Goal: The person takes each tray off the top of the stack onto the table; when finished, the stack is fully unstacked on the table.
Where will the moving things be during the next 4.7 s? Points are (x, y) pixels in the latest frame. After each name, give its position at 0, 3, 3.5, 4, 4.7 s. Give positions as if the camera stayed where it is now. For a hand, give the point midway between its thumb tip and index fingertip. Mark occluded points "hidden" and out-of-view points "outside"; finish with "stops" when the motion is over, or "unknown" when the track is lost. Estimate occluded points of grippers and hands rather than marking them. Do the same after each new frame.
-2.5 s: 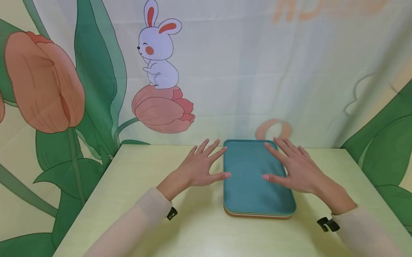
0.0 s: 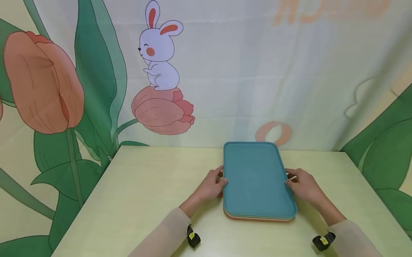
teal tray: (257, 178) (327, 187) stops
right hand: (280, 171) (352, 183) (352, 183) unknown

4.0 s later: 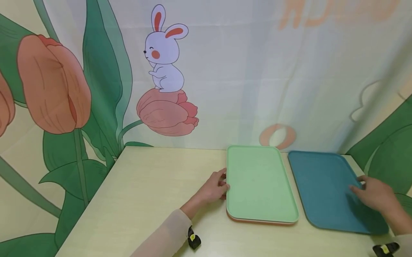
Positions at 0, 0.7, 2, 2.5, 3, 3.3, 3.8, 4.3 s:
light green tray: (260, 183) (260, 183) (268, 184) (268, 184) (268, 181) (266, 180) (256, 175) (222, 175)
left hand: (226, 172) (227, 173) (233, 174) (235, 175) (235, 170) (235, 169) (224, 167) (195, 169)

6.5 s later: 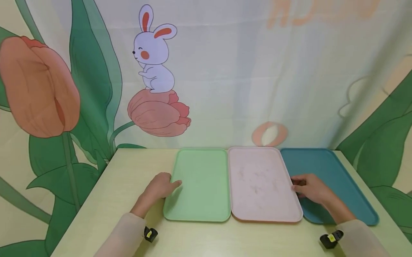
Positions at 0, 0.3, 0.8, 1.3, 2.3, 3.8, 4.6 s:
pale pink tray: (262, 183) (262, 183) (262, 183) (262, 183) (259, 182) (180, 181) (142, 179)
left hand: (178, 178) (195, 168) (227, 175) (229, 178) (227, 175) (157, 173) (119, 173)

